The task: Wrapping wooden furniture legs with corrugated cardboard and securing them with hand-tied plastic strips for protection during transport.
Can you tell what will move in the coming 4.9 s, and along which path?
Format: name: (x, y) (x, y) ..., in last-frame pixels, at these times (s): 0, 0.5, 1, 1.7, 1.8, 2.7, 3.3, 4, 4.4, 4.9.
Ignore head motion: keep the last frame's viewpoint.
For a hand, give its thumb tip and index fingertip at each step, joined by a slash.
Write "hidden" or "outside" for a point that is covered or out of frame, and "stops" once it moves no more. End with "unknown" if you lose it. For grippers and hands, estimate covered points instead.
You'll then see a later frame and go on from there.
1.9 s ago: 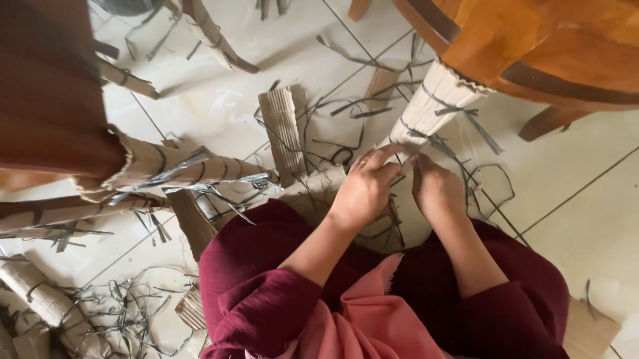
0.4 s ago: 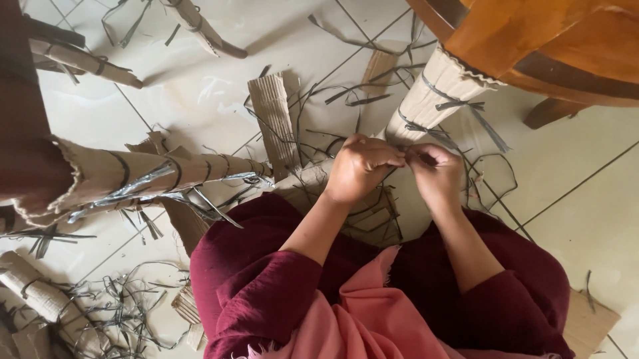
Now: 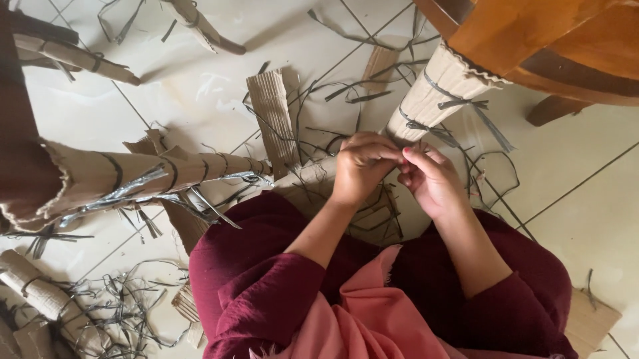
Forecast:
left hand: (402, 155)/(403, 155) (385, 143)/(383, 143) (396, 149)/(399, 149) (406, 152)/(403, 148) (406, 153)/(403, 148) (406, 155)/(403, 153) (404, 157)/(405, 154) (406, 152)/(403, 154) (404, 162)/(398, 157) (392, 209)/(373, 195)
right hand: (404, 150)/(410, 156) (426, 133)/(420, 141) (434, 143)/(433, 141) (404, 167)/(411, 164) (402, 166)/(408, 164) (411, 158)/(414, 151) (414, 156)/(416, 150) (417, 151)/(430, 153) (412, 153)/(429, 151) (428, 180)/(428, 163)

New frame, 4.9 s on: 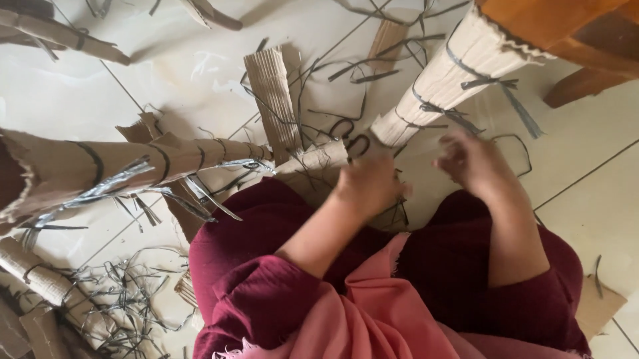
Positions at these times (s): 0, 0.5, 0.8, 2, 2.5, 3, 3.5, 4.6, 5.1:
dark plastic tying strip: hidden (379, 166) (386, 153) (459, 92) (451, 113) (437, 125) (402, 134) (415, 142) (407, 139)
left hand: (403, 191)/(383, 176) (403, 281)/(396, 251) (412, 267)/(403, 251) (355, 127)/(372, 113) (392, 104)/(417, 72) (394, 101)/(405, 62) (370, 114)/(381, 120) (407, 142)/(413, 136) (404, 145)/(399, 125)
right hand: (444, 160)/(444, 141) (382, 172)/(383, 164) (396, 162)/(393, 163) (569, 105)/(566, 95) (468, 87)/(456, 91) (460, 100)/(448, 104) (440, 118)/(439, 125) (427, 145)/(420, 134) (416, 142)/(413, 143)

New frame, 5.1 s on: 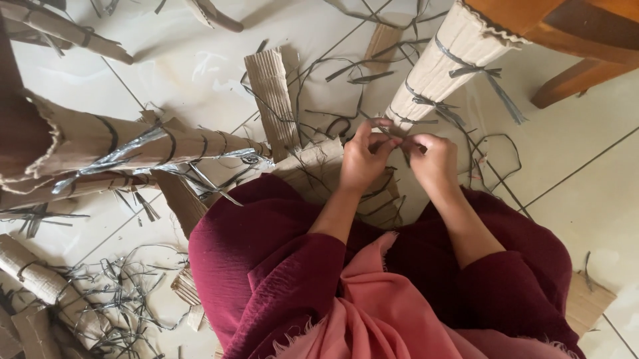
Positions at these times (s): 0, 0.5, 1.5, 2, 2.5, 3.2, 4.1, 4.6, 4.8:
dark plastic tying strip: (397, 138) (391, 138) (394, 139) (402, 147) (399, 158) (401, 155) stops
left hand: (395, 142)/(389, 123) (392, 146)/(387, 127) (372, 140)/(374, 140) (401, 148)/(398, 147) (400, 146)/(398, 144) (400, 150)/(397, 148) stops
right hand: (407, 141)/(404, 142) (400, 141)/(400, 138) (431, 115)/(430, 125) (412, 153)/(409, 158) (405, 165)/(400, 170) (412, 157)/(412, 154) (398, 147)/(419, 150) (401, 146)/(407, 147) (407, 149)/(407, 146)

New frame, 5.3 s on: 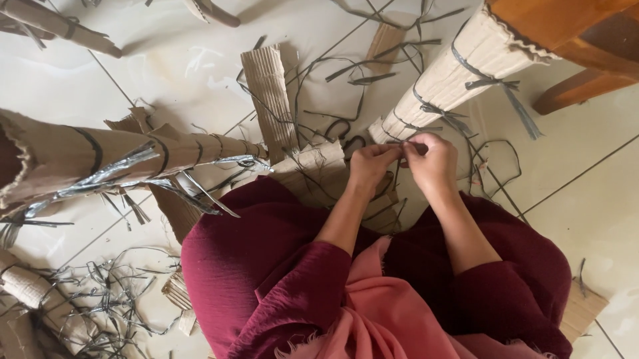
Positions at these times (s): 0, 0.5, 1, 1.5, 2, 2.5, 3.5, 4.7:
round wooden table: (571, 32) (571, 32) (571, 32) (571, 32) (571, 32) (571, 32) outside outside
dark plastic tying strip: (400, 147) (401, 146) (401, 146) (403, 144) (400, 137) (395, 129) stops
left hand: (402, 152)/(396, 149) (399, 155)/(396, 147) (396, 157)/(398, 148) (393, 155)/(399, 149) (382, 154)/(390, 146) (341, 175)/(336, 157) (377, 138)/(368, 114) (379, 109)/(369, 73)
right hand: (406, 145)/(409, 142) (407, 142)/(409, 140) (407, 151)/(407, 143) (414, 143)/(414, 146) (421, 136)/(425, 135) (440, 158)/(441, 146) (385, 111)/(393, 120) (605, 68)/outside

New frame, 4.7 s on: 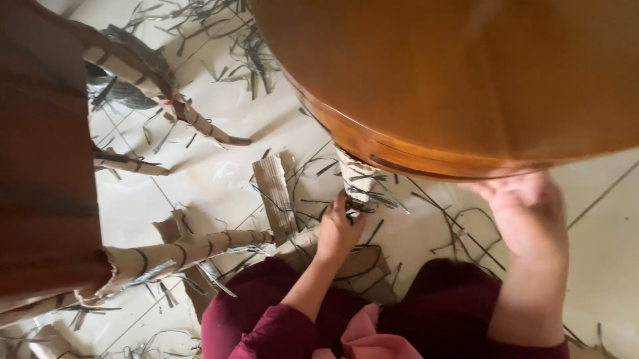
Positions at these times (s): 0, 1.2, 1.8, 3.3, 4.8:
round wooden table: (454, 85) (441, 94) (462, 104) (392, 147) (392, 147)
left hand: (361, 217)/(349, 191) (339, 196)/(328, 161) (339, 181)/(332, 148) (366, 262)/(359, 246) (377, 256)/(371, 245)
right hand: (492, 203)/(495, 162) (470, 193)/(477, 171) (436, 212)/(431, 181) (381, 205)/(395, 197) (360, 239)/(361, 248)

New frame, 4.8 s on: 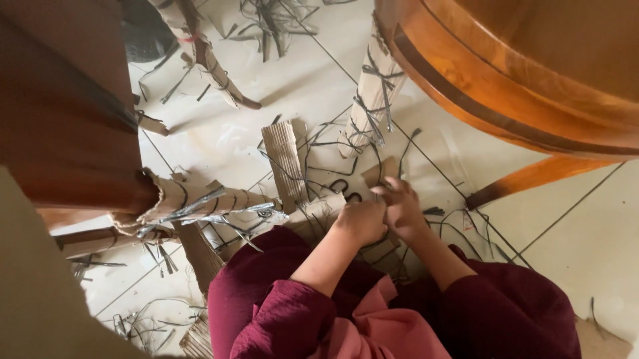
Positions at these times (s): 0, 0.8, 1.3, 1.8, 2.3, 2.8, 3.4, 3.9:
small brown cardboard piece: (380, 174) (402, 184) stops
thin dark plastic strip: hidden hidden (349, 166) (395, 205) (384, 231) (381, 226) hidden hidden
left hand: (383, 227)/(376, 217) (376, 255)/(370, 246) (382, 251)/(375, 236) (366, 276)/(361, 245) (375, 265)/(372, 257) (369, 235)/(370, 221) (365, 287)/(361, 274) (370, 280)/(366, 270)
right hand: (370, 208)/(378, 212) (353, 196)/(340, 181) (366, 194)/(358, 191) (412, 230)/(410, 227) (376, 257)/(374, 256) (382, 227)/(375, 225) (292, 212)/(283, 199) (305, 212)/(294, 196)

